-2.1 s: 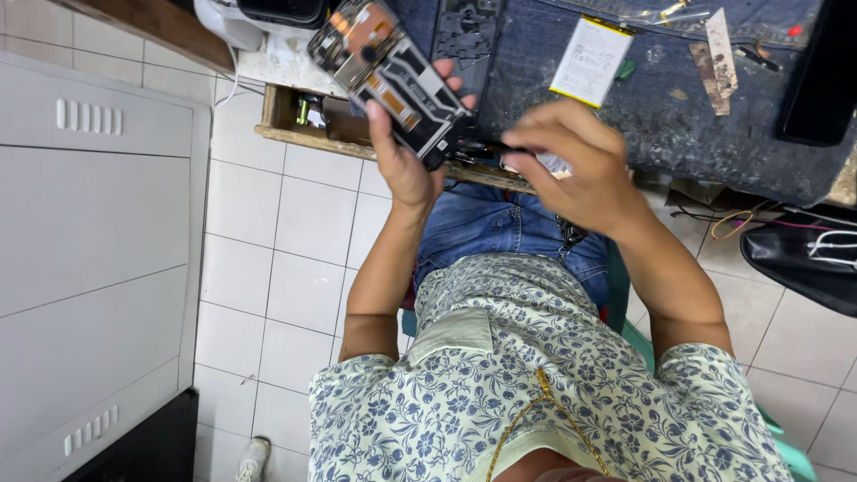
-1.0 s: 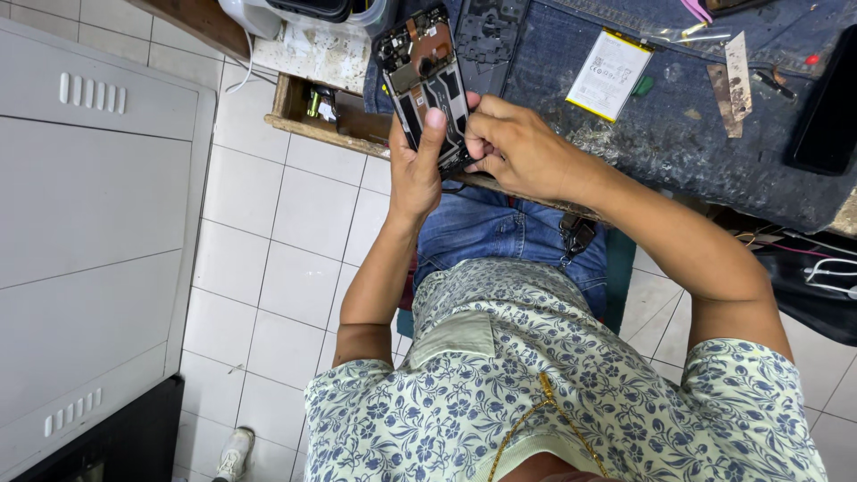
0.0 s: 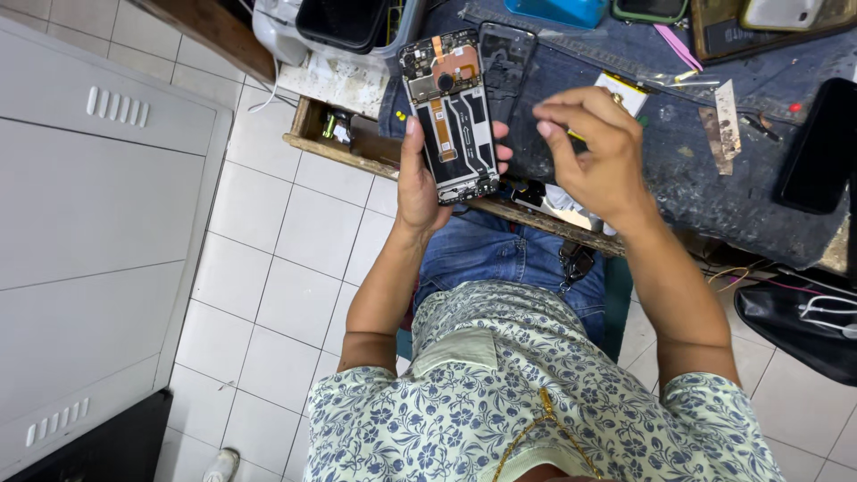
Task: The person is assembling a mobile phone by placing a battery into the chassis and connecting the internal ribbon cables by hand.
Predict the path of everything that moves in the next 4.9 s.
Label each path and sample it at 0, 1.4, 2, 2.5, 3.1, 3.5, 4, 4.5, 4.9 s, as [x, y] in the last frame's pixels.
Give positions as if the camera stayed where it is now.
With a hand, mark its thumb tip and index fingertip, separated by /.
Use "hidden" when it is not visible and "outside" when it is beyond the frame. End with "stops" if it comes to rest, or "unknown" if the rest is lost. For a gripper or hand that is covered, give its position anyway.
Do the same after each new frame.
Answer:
open phone chassis: [450, 118] [567, 159] [564, 171] [560, 169] [570, 176] [559, 182] [544, 190] [543, 192] [556, 189]
left hand: [407, 120]/[482, 108] [543, 161]/[576, 143] [518, 158]/[560, 164] [515, 151]/[578, 167] [537, 172]/[547, 183] [546, 173]/[544, 171] [536, 183]/[526, 184] [536, 177]/[532, 177] [531, 195]/[559, 178]
right hand: [546, 121]/[541, 107] [586, 142]/[592, 134] [574, 169]/[572, 157] [598, 157]/[675, 80] [569, 161]/[592, 111] [548, 171]/[571, 127] [542, 178]/[562, 134] [540, 176]/[561, 130] [552, 168]/[575, 118]

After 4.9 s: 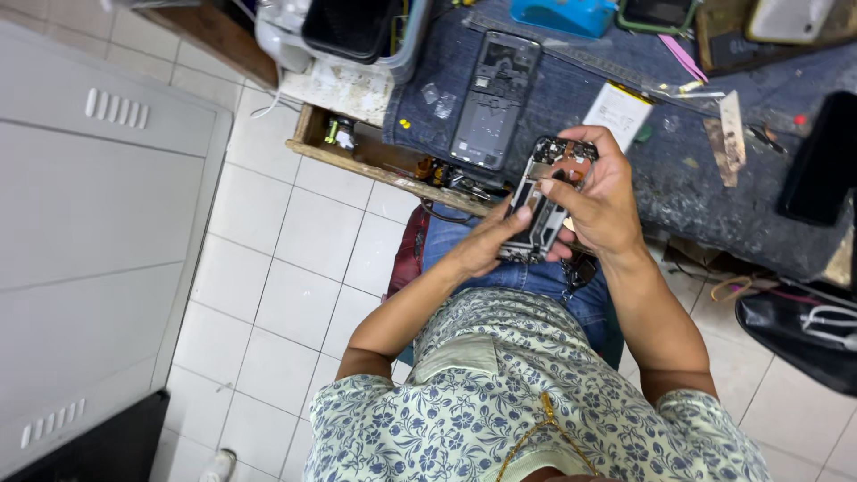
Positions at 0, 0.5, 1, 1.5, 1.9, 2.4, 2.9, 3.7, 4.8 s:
open phone chassis: [548, 199] [506, 181] [482, 159] [492, 161] [522, 158] [604, 125] [570, 124] [437, 137] [554, 160]
white battery with yellow edges: [616, 116] [616, 116] [616, 116] [616, 116] [616, 116] [616, 116] [616, 116] [622, 137] [642, 155]
left hand: [524, 205]/[552, 188] [488, 194]/[518, 181] [454, 173]/[499, 163] [467, 171]/[514, 172] [494, 162]/[543, 169] [573, 124]/[613, 134] [544, 116]/[583, 120] [404, 155]/[461, 145] [554, 170]/[549, 146]
right hand: [544, 179]/[565, 130] [632, 147]/[647, 133] [630, 159]/[639, 148] [624, 163]/[632, 154] [629, 159]/[634, 150] [650, 159]/[642, 155] [655, 164]/[654, 153] [613, 170]/[658, 122] [623, 175]/[646, 130]

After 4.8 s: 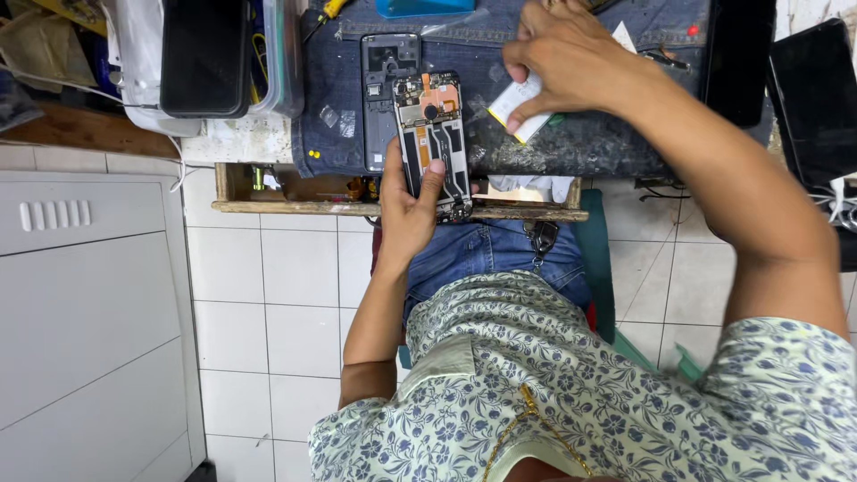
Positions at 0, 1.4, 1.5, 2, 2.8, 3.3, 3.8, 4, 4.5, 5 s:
open phone chassis: [433, 147] [499, 97] stops
white battery with yellow edges: [524, 107] [681, 46] stops
replacement battery box: hidden hidden outside [420, 187] [500, 133] [614, 84] [618, 99] [615, 98] stops
flat metal blade: [624, 37] [624, 37] [624, 37] [624, 37] [656, 24] [697, 61] [680, 73] [665, 78] [646, 79] [644, 84]
left hand: [438, 157]/[427, 133] [494, 109]/[456, 70] [492, 108]/[426, 47] [473, 204]/[383, 147] [530, 174]/[481, 71] [608, 104]/[585, 21] [623, 121]/[580, 54] stops

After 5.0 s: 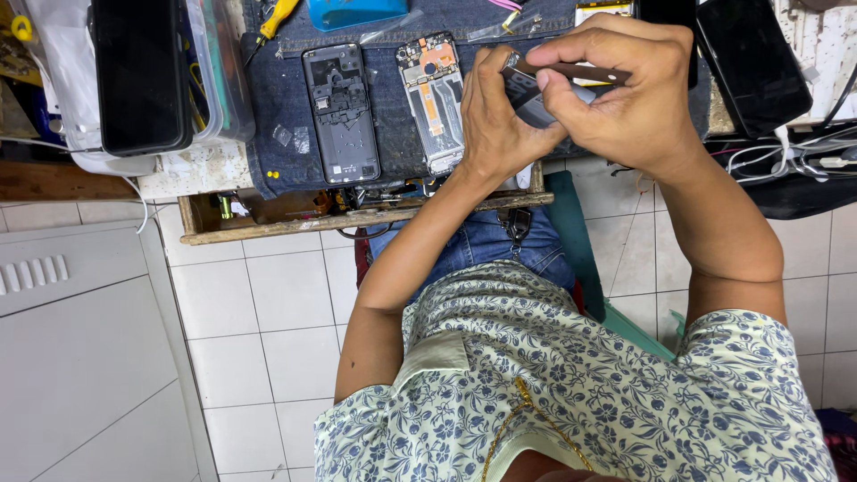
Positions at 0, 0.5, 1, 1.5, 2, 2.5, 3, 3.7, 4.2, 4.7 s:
flat metal blade: [573, 71] [587, 88] [601, 94] [603, 92] [593, 89] [598, 96] [610, 99] [592, 93] [589, 92] [595, 101]
right hand: [556, 73]/[545, 57] [564, 81]/[552, 64] [583, 91]/[573, 73] [582, 88]/[572, 72] [568, 84]/[559, 66] [575, 92]/[564, 74] [589, 92]/[575, 78] [568, 84]/[560, 71] [569, 85]/[558, 70] [577, 95]/[560, 76]

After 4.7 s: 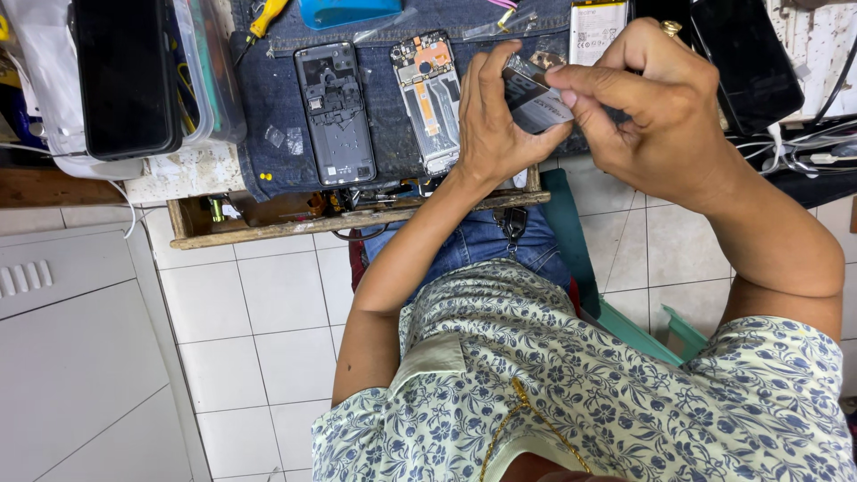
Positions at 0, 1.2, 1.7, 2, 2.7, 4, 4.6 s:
replacement battery box: [534, 96] [520, 97] [516, 94] [520, 95] [524, 91] [518, 106] [517, 107]
flat metal blade: [589, 99] [576, 101] [565, 98] [570, 101] [591, 111] [557, 141] [556, 143]
left hand: [568, 110]/[512, 41] [559, 110]/[500, 65] [556, 106]/[494, 64] [558, 110]/[498, 66] [560, 111]/[501, 63] [537, 133]/[524, 60] [535, 135]/[523, 62]
right hand: [571, 93]/[554, 74] [558, 88]/[550, 74] [544, 85]/[534, 66] [557, 94]/[538, 75] [574, 99]/[557, 82] [579, 140]/[572, 144] [569, 154]/[565, 139]

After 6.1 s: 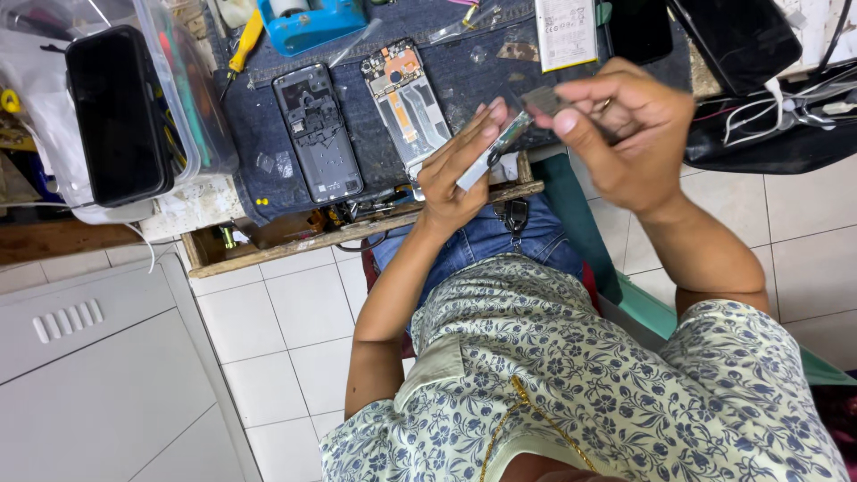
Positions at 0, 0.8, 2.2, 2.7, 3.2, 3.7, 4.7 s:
replacement battery box: [487, 150] [493, 136] [492, 124] [439, 139] [357, 156] [364, 152] [365, 160]
flat metal blade: [556, 106] [558, 116] [563, 94] [499, 54] hidden hidden hidden
left hand: [485, 148]/[497, 121] [488, 151]/[500, 126] [501, 144]/[510, 107] [476, 161]/[419, 68] [430, 180]/[349, 99] [426, 175]/[360, 103] [422, 187]/[366, 119]
right hand: [562, 113]/[560, 96] [545, 119]/[549, 99] [555, 100]/[560, 79] [487, 42]/[484, 32] [409, 148]/[371, 93] [405, 147]/[382, 107] [419, 142]/[404, 130]

